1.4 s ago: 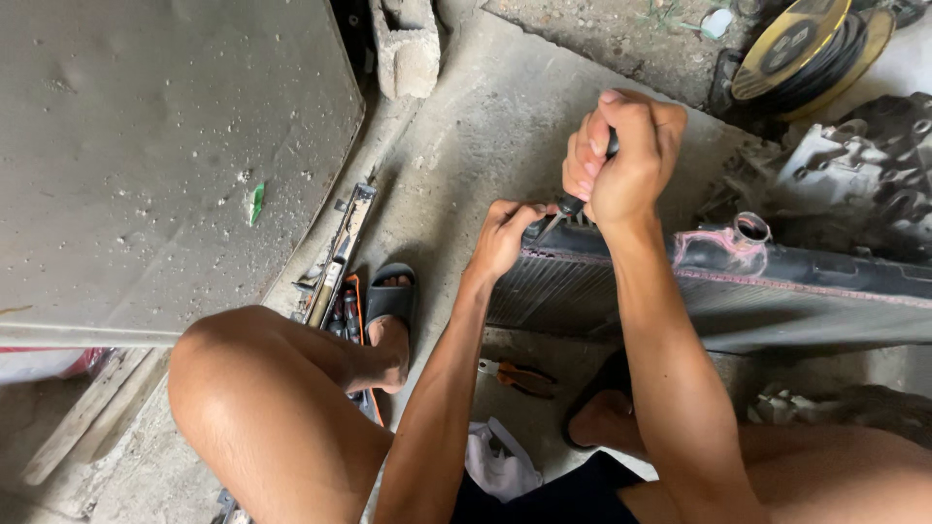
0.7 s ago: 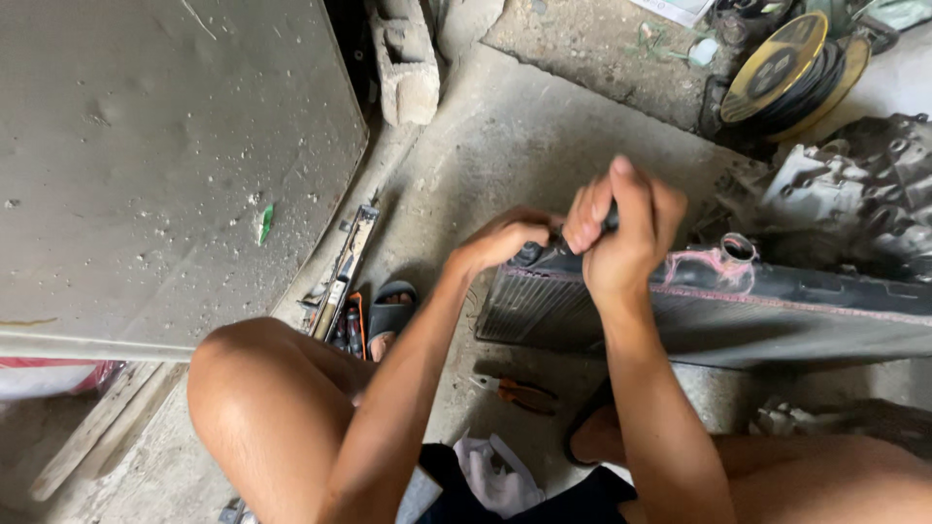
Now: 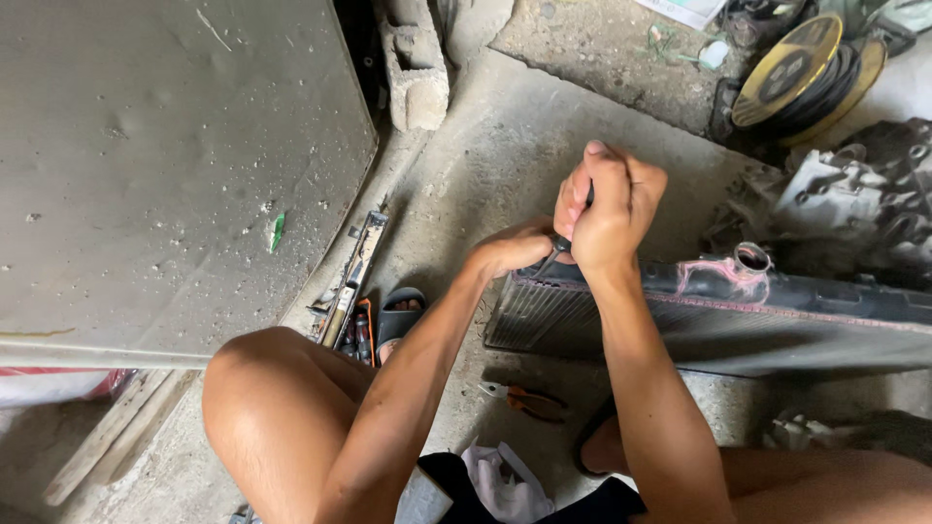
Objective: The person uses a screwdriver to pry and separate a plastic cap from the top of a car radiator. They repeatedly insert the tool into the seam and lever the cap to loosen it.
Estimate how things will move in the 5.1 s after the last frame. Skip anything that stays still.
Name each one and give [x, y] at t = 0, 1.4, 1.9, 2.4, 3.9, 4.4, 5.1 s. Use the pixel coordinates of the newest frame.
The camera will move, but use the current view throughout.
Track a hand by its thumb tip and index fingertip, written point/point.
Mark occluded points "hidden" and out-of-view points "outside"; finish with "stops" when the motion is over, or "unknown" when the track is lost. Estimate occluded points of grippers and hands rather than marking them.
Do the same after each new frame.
black and red screwdriver: [565, 240] [599, 263] [572, 273] [566, 228] [548, 237] [549, 182] [554, 150]
car radiator with black plastic tank: [711, 314] [716, 354] [726, 328] [726, 328] [710, 308] stops
left hand: [566, 256]/[579, 248] [567, 288]/[581, 273] [556, 221]/[571, 224] [575, 241]/[569, 186] [590, 206]/[573, 239] [587, 166]/[577, 195] [580, 147]/[576, 173]
right hand: [599, 147]/[587, 198] [642, 156]/[641, 189] [612, 187]/[603, 213] [627, 161]/[581, 180] [565, 246]/[582, 261] [556, 238]/[577, 243] [553, 228]/[574, 234]

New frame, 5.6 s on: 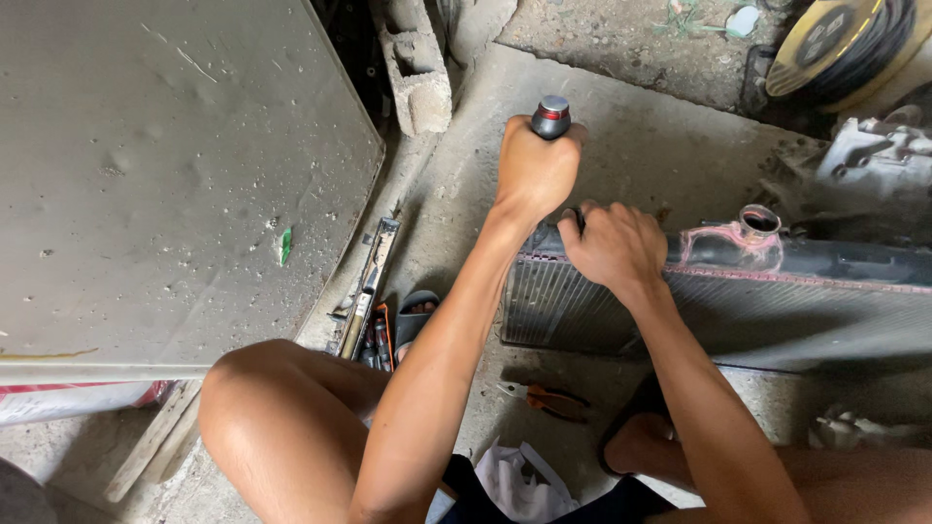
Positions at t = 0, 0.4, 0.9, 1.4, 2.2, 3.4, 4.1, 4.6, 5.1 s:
black and red screwdriver: [549, 125] [550, 112] [545, 110] [526, 194] [531, 181] [503, 132] [519, 205] [536, 136] [541, 117]
left hand: [575, 134]/[567, 160] [575, 122]/[568, 146] [570, 107]/[548, 121] [565, 177]/[548, 201] [563, 179]/[561, 192] [536, 133]/[519, 150] [556, 187]/[540, 216] [563, 138]/[555, 168] [566, 122]/[555, 147]
right hand: [569, 218]/[585, 228] [568, 212]/[587, 220] [564, 212]/[583, 220] [561, 219]/[583, 226] [562, 223]/[583, 224] [565, 236]/[588, 236] [568, 225]/[590, 224] [522, 275]/[557, 221] [517, 267]/[559, 225]

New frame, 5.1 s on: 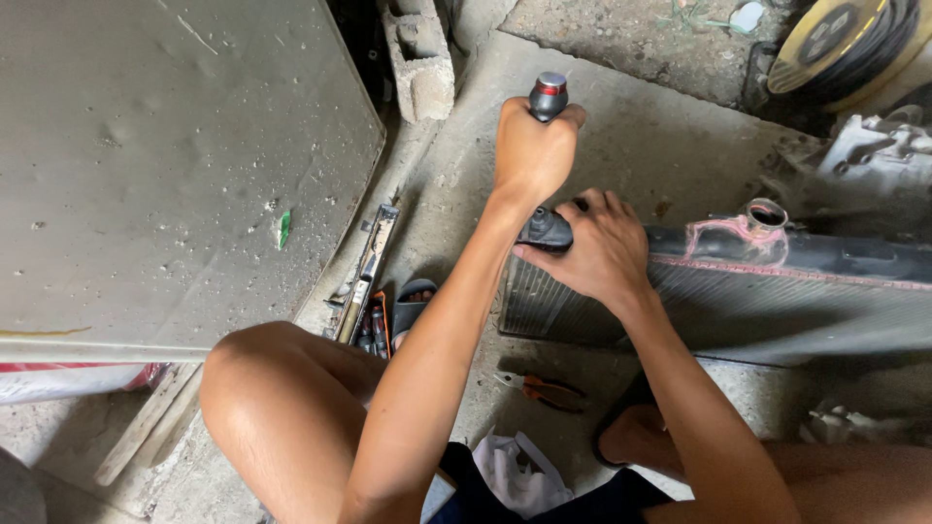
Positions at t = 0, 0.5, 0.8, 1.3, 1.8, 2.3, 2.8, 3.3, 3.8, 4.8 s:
black and red screwdriver: [548, 105] [550, 92] [552, 86] [552, 80] [473, 116] [525, 164] [551, 156] [547, 155] [551, 157] [551, 104]
left hand: [573, 111]/[561, 135] [575, 103]/[564, 128] [575, 101]/[565, 125] [573, 95]/[565, 119] [511, 109]/[504, 131] [560, 153]/[550, 176] [582, 151]/[582, 157] [581, 153]/[581, 157] [583, 153]/[584, 156] [596, 60]/[566, 119]

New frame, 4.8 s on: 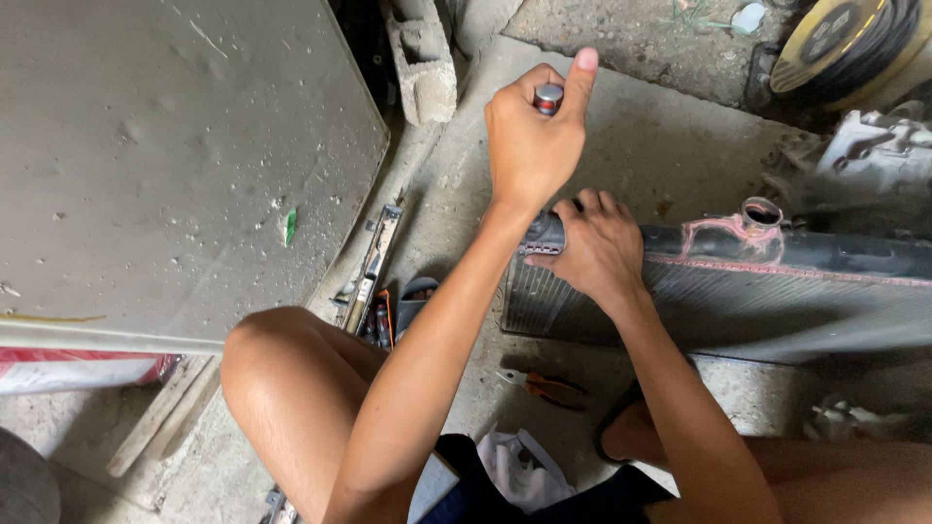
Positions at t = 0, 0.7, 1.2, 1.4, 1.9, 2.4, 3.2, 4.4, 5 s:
black and red screwdriver: [548, 102] [545, 68] [548, 59] [546, 54] [483, 91] [522, 154] [538, 147] [529, 128] [531, 109]
left hand: [590, 58]/[563, 117] [560, 44]/[562, 68] [560, 39]/[559, 54] [555, 42]/[554, 63] [501, 46]/[502, 77] [553, 100]/[550, 153] [566, 101]/[558, 154] [551, 82]/[555, 125] [552, 70]/[548, 121]

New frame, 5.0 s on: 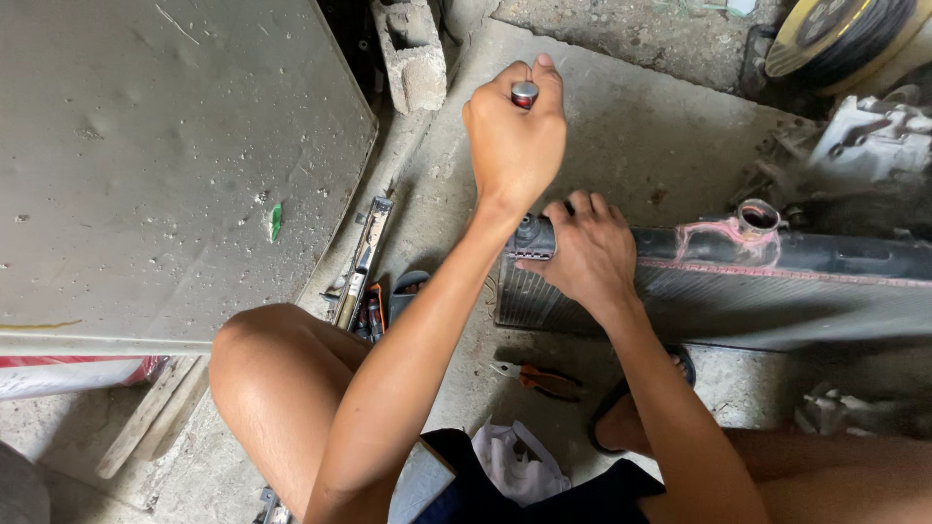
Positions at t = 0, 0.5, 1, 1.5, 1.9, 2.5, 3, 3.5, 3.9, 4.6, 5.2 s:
black and red screwdriver: [523, 98] [519, 79] [499, 91] [556, 154] [568, 143] [568, 133] [567, 92] [571, 99] [551, 152] [519, 214] [508, 134]
left hand: [544, 56]/[541, 109] [532, 43]/[540, 84] [517, 49]/[511, 106] [585, 101]/[570, 157] [598, 94]/[588, 144] [594, 87]/[592, 130] [589, 54]/[584, 105] [597, 59]/[585, 110] [581, 100]/[565, 157] [544, 162]/[535, 211] [542, 78]/[535, 142]
right hand: [523, 270]/[552, 215] [521, 266]/[551, 212] [524, 267]/[550, 213] [540, 242]/[547, 204] [542, 238]/[546, 207] [541, 241]/[547, 216] [522, 265]/[551, 210] [526, 262]/[551, 214] [535, 236]/[547, 210] [551, 232]/[554, 210] [526, 255]/[557, 203]

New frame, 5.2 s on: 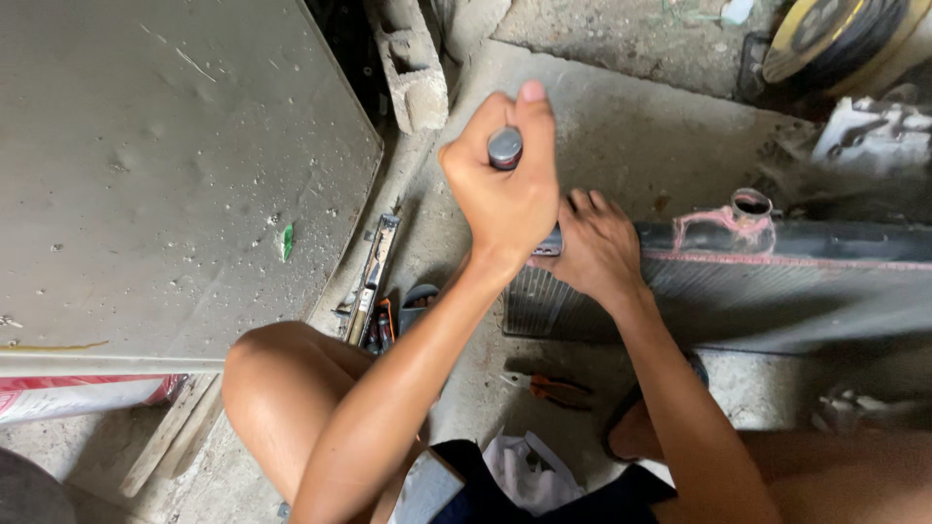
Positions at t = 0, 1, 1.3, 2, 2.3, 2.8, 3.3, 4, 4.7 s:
black and red screwdriver: [504, 150] [520, 186] [553, 167] [565, 98] [577, 92] [580, 71] [579, 58] [582, 54] [593, 95]
left hand: [534, 96]/[531, 156] [536, 133]/[540, 182] [572, 120]/[564, 167] [589, 54]/[580, 106] [602, 54]/[589, 106] [599, 38]/[592, 88] [596, 28]/[594, 68] [597, 28]/[596, 62] [617, 56]/[605, 103]
right hand: [530, 265]/[559, 214] [566, 236]/[599, 218] [572, 231]/[597, 220] [552, 232]/[598, 216] [554, 231]/[597, 216] [554, 222]/[597, 217] [554, 217]/[598, 213] [551, 211]/[598, 204] [559, 226]/[597, 207]

